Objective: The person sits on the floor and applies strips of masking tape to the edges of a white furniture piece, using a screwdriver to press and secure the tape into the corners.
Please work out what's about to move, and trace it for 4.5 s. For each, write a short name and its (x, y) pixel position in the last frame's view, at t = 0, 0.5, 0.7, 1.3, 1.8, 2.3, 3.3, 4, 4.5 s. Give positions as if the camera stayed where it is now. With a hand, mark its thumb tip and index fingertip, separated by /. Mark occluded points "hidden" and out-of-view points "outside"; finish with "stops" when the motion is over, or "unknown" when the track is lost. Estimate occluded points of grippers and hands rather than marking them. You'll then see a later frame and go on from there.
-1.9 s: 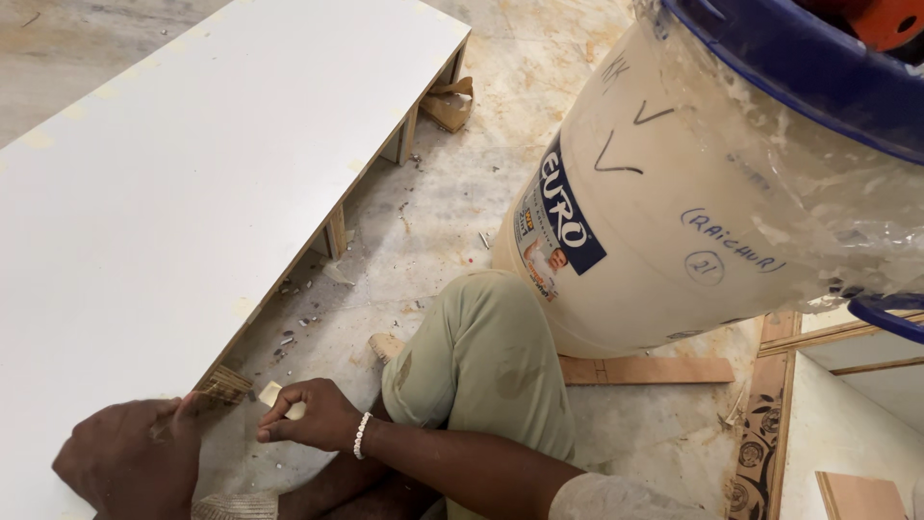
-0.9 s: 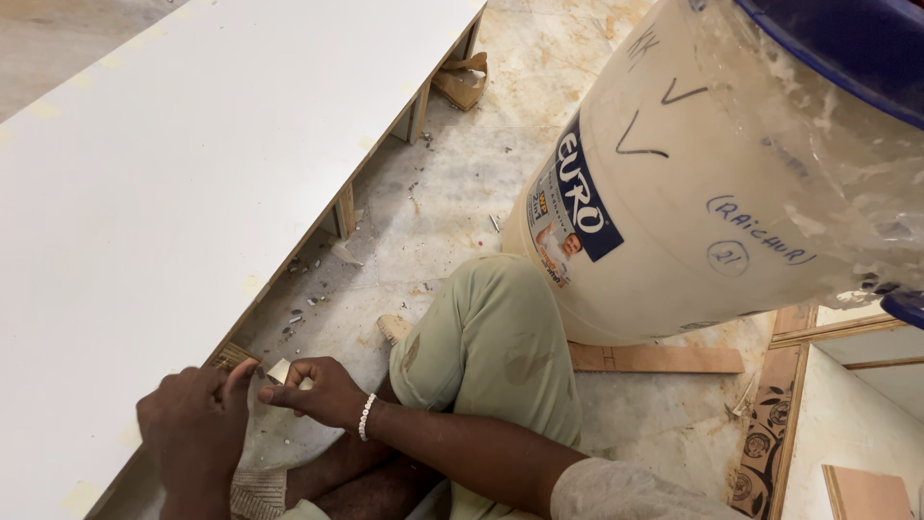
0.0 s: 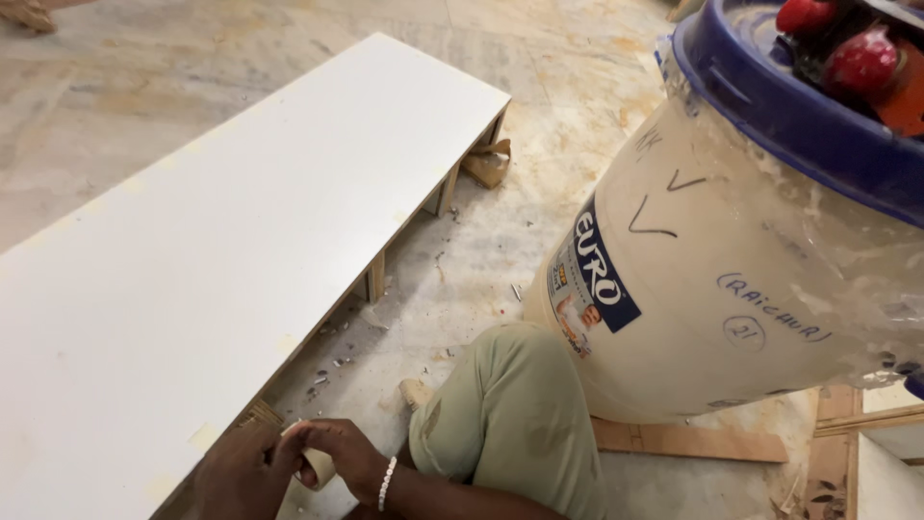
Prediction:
roll of masking tape: (313, 462) (308, 443) (312, 438) (317, 416) (319, 408) (321, 368) (321, 356) (339, 340) (326, 357)
left hand: (305, 419)/(285, 434) (305, 420)/(285, 420) (304, 421)/(289, 414) (303, 421)/(295, 407) (292, 408)/(286, 394) (305, 398)/(301, 368) (234, 453)/(270, 370) (202, 469)/(261, 375) (198, 473)/(251, 375)
right hand: (307, 411)/(291, 424) (303, 403)/(288, 428) (297, 421)/(293, 428) (297, 417)/(305, 416) (300, 409)/(309, 404) (320, 374)/(312, 380) (327, 347)/(324, 365) (320, 373)/(329, 370) (303, 398)/(304, 368)

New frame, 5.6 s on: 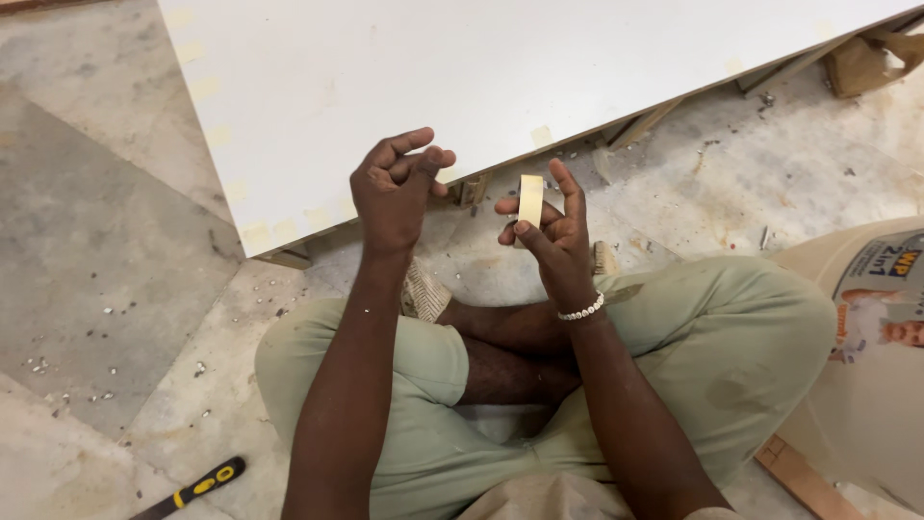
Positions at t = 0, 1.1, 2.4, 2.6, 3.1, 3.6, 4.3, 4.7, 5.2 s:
roll of masking tape: (528, 209) (478, 224) (466, 204) (465, 204) (465, 209) (523, 211) (543, 141) (519, 176) (491, 176)
left hand: (438, 151)/(432, 139) (480, 159)/(461, 164) (470, 135)/(461, 125) (475, 144)/(463, 125) (476, 147)/(460, 120) (471, 157)/(459, 133) (467, 154)/(459, 121) (464, 159)/(459, 127) (496, 179)/(480, 161)
right hand: (519, 224)/(553, 164) (495, 204)/(496, 186) (468, 157)/(471, 169) (469, 161)/(471, 166) (471, 165)/(472, 168) (528, 189)/(534, 191) (496, 130)/(545, 128) (507, 174)/(541, 143) (482, 188)/(525, 136)

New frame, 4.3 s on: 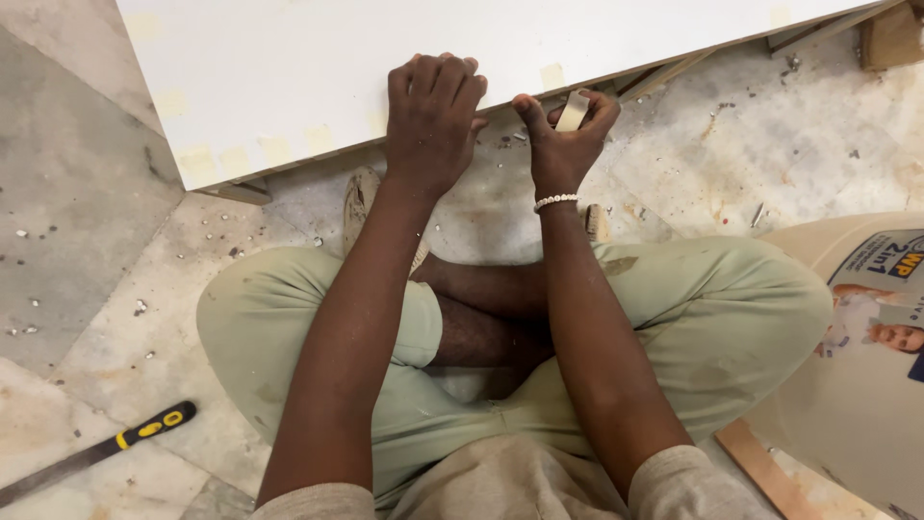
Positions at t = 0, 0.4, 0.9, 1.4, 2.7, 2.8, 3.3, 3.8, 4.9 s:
roll of masking tape: (572, 116) (537, 151) (511, 156) (504, 172) (498, 168) (500, 168) (538, 163) (576, 157) (554, 128)
white laminated furniture piece: (498, 22) (498, 22) (498, 22) (498, 22) (498, 22) (498, 22) (498, 22) (498, 22) outside
left hand: (484, 123)/(481, 84) (480, 129)/(480, 91) (518, 162)/(500, 136) (508, 110)/(492, 115) (508, 102)/(500, 89) (505, 102)/(502, 92) (517, 102)/(526, 50) (499, 95)/(518, 50) (383, 106)/(417, 50)
right hand: (520, 96)/(576, 99) (525, 148)/(566, 114) (501, 172)/(556, 111) (523, 151)/(533, 121) (504, 119)/(499, 119) (503, 115)/(500, 121) (508, 118)/(510, 131) (592, 124)/(594, 126) (544, 98)/(580, 74)

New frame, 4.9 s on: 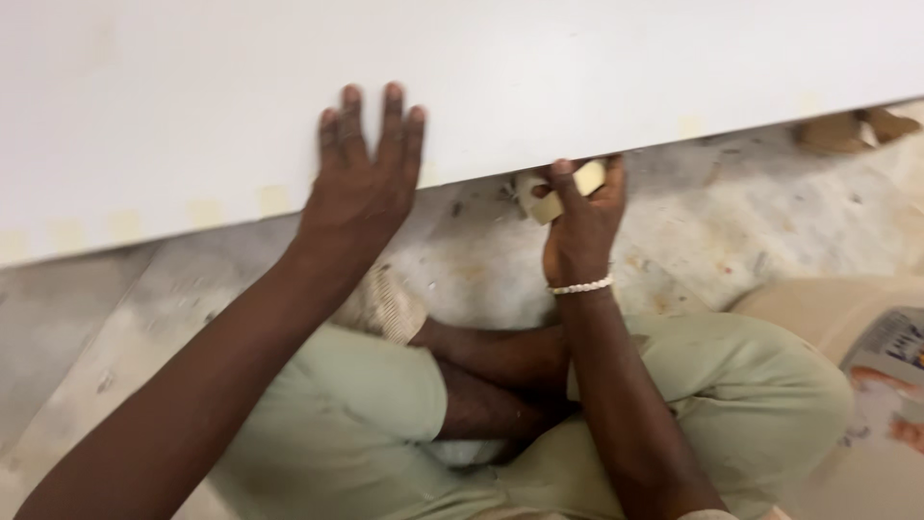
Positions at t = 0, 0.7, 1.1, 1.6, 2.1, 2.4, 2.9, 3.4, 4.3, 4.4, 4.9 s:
roll of masking tape: (562, 189) (597, 294) hidden (590, 347) (535, 262) (507, 267) (507, 265) (539, 256) (625, 225) (617, 223) (548, 234)
white laminated furniture piece: (513, 58) (493, 56) (651, 15) stops
left hand: (375, 163)/(416, 106) (442, 222)/(427, 137) (547, 227)/(549, 148) (504, 255)/(487, 208) (490, 208)/(485, 196) (501, 218)/(504, 179) (508, 209)/(495, 195) (531, 219)/(511, 184) (568, 255)/(542, 183) (571, 260)/(545, 189) (520, 206)/(492, 147)
right hand: (554, 161)/(590, 132) (601, 299)/(633, 213) unknown

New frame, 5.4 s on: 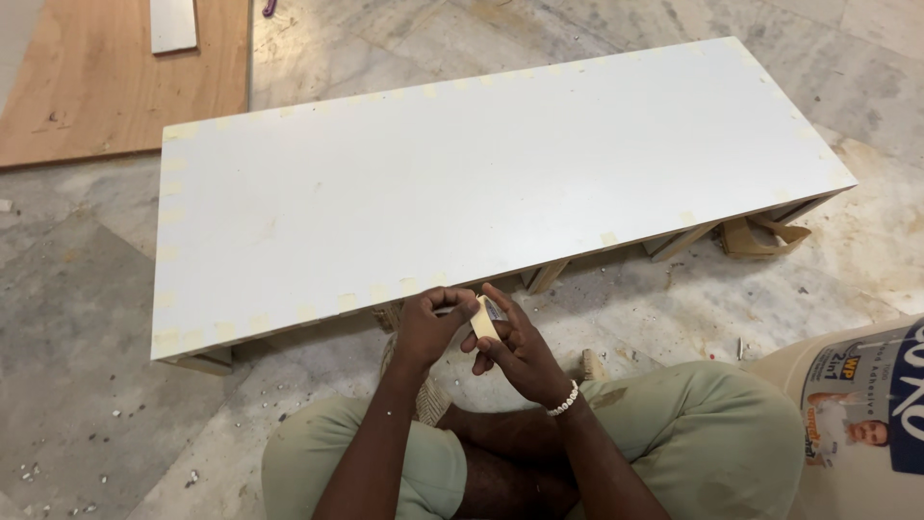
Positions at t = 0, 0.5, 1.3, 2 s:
roll of masking tape: (487, 321) (476, 314) (449, 327) (459, 321)
left hand: (475, 305)/(470, 299) (472, 302)/(458, 291) (463, 263)/(447, 266) (469, 280)/(456, 240)
right hand: (482, 341)/(487, 289) (474, 334)/(483, 289) (457, 292)/(459, 295) (466, 285)/(456, 285)

